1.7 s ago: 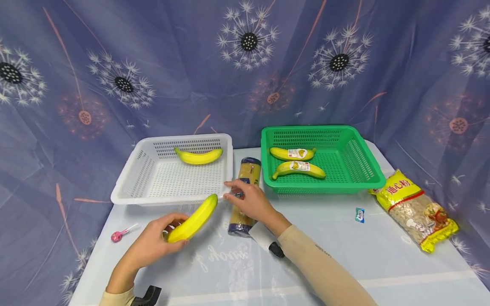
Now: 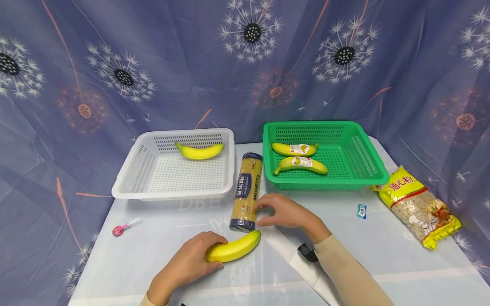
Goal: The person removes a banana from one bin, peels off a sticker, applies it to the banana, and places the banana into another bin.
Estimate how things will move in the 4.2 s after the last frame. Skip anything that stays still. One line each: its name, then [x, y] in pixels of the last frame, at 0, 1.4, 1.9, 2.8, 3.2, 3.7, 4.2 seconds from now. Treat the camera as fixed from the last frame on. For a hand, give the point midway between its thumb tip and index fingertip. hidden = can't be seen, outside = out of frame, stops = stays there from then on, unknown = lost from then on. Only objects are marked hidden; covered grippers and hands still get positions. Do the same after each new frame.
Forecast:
white sticker backing strip: [289, 252] [293, 237] [299, 248] [279, 253] [271, 253] stops
left hand: [224, 258] [232, 255] [234, 253] [265, 251] stops
right hand: [255, 219] [307, 229] [308, 241] [276, 253] [268, 254] [266, 248] [263, 252]

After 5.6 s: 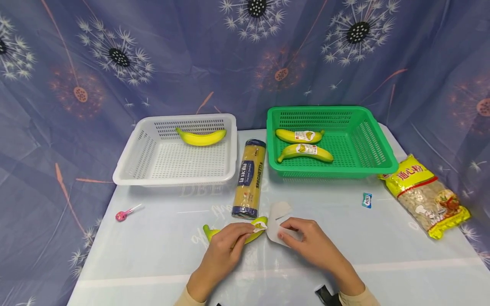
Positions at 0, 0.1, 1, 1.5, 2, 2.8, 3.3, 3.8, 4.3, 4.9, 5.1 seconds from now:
white sticker backing strip: [279, 224] [281, 223] [325, 219] [344, 215] [342, 212] [324, 220] stops
banana label sticker: [258, 226] [255, 227] [243, 229] [242, 230] [241, 230] [241, 229] [241, 231] [240, 232] [244, 226] [242, 235] [243, 236]
left hand: [251, 236] [249, 238] [238, 248] [241, 247] [240, 236] [239, 234] [241, 236] [238, 244] [239, 245] stops
right hand: [279, 237] [281, 236] [331, 214] [355, 210] [359, 207] [289, 211] [243, 223] [244, 220] [251, 216] [249, 228] [248, 229]

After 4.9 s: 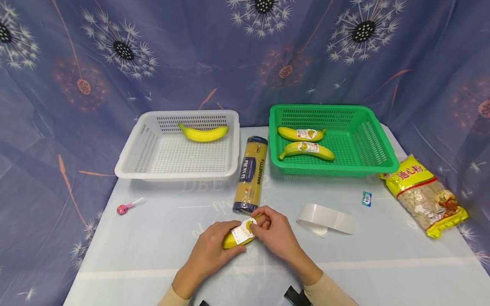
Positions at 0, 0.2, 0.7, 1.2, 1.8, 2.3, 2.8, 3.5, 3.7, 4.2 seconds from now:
right hand: [251, 224] [250, 225] [252, 225] [253, 224] [247, 234] [250, 230] [250, 233] [253, 235] [252, 233] [254, 228]

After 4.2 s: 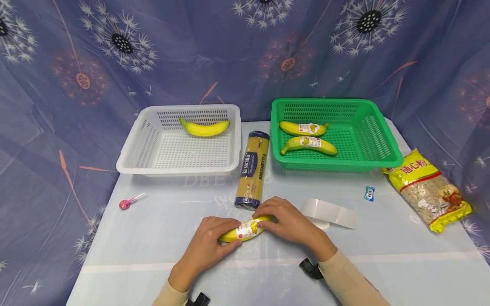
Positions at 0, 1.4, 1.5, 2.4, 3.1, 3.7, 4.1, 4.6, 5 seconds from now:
yellow banana: [243, 231] [247, 229] [248, 229] [248, 229] [245, 227] [247, 228] [249, 229] [250, 231] [255, 237]
banana label sticker: [248, 229] [253, 227] [254, 227] [253, 227] [254, 225] [253, 228] [253, 230] [254, 233] [262, 231]
right hand: [256, 224] [260, 228] [261, 227] [262, 227] [262, 224] [260, 231] [260, 231] [258, 234] [267, 229]

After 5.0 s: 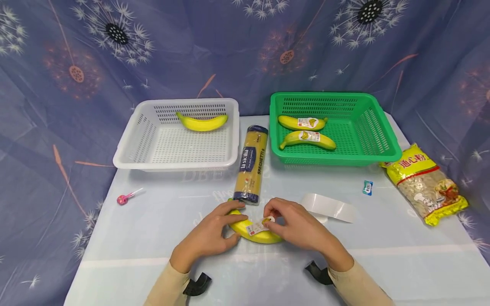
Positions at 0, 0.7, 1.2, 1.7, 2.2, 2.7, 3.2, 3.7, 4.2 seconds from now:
banana label sticker: [260, 226] [257, 221] [255, 223] [251, 226] stops
right hand: [266, 224] [252, 216] [252, 219] [241, 222] [242, 214] [253, 216] [255, 222] [254, 226] [253, 233]

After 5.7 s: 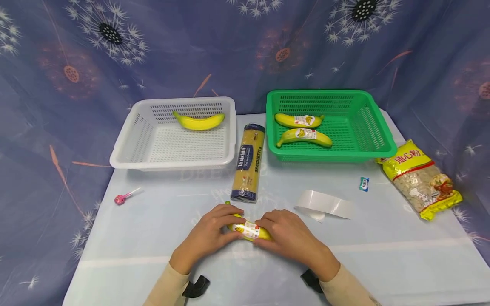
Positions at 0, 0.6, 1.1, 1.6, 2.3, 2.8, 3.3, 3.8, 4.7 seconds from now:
yellow banana: [250, 230] [250, 228] [290, 168] [306, 138] [303, 147] [303, 149] stops
banana label sticker: [247, 229] [251, 227] [296, 169] [310, 138] [306, 146] [306, 150] stops
left hand: [244, 233] [243, 228] [214, 196] [208, 172] [184, 170] [178, 168] stops
right hand: [256, 237] [255, 233] [299, 176] [314, 143] [311, 148] [311, 149] [315, 150] [313, 150] [307, 138]

